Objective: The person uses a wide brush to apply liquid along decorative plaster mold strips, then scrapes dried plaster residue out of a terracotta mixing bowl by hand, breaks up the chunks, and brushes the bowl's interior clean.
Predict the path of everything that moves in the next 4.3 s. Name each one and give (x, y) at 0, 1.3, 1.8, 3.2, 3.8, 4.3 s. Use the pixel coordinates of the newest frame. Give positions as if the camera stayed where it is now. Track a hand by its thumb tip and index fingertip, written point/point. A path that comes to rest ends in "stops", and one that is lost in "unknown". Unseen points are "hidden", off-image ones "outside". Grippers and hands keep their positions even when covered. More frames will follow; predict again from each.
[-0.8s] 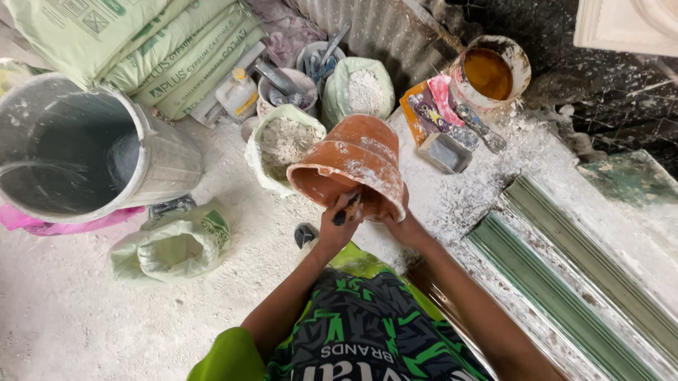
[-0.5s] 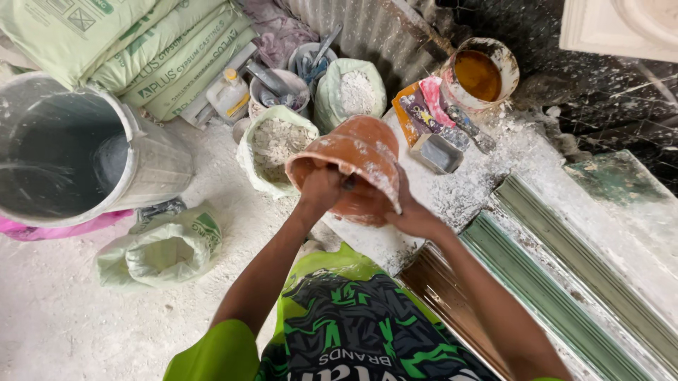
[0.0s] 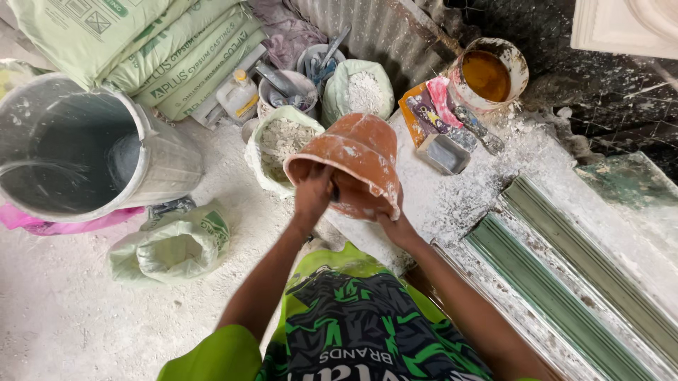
terracotta mixing bowl: (345, 166) (352, 173) (356, 188) (346, 198) (343, 193) (334, 191)
wide wooden-handled paintbrush: (332, 190) (327, 192) (355, 177) (341, 162) (352, 195) (356, 184)
left hand: (338, 189)/(343, 169) (334, 194)/(333, 175) (368, 184)/(364, 166) (372, 169)/(373, 171) (360, 193)/(373, 185) (350, 199)/(360, 183)
right hand: (377, 214)/(395, 185) (385, 221)/(406, 184) (399, 174)/(404, 150) (342, 147)/(335, 138) (332, 147)/(321, 137) (326, 144)/(320, 136)

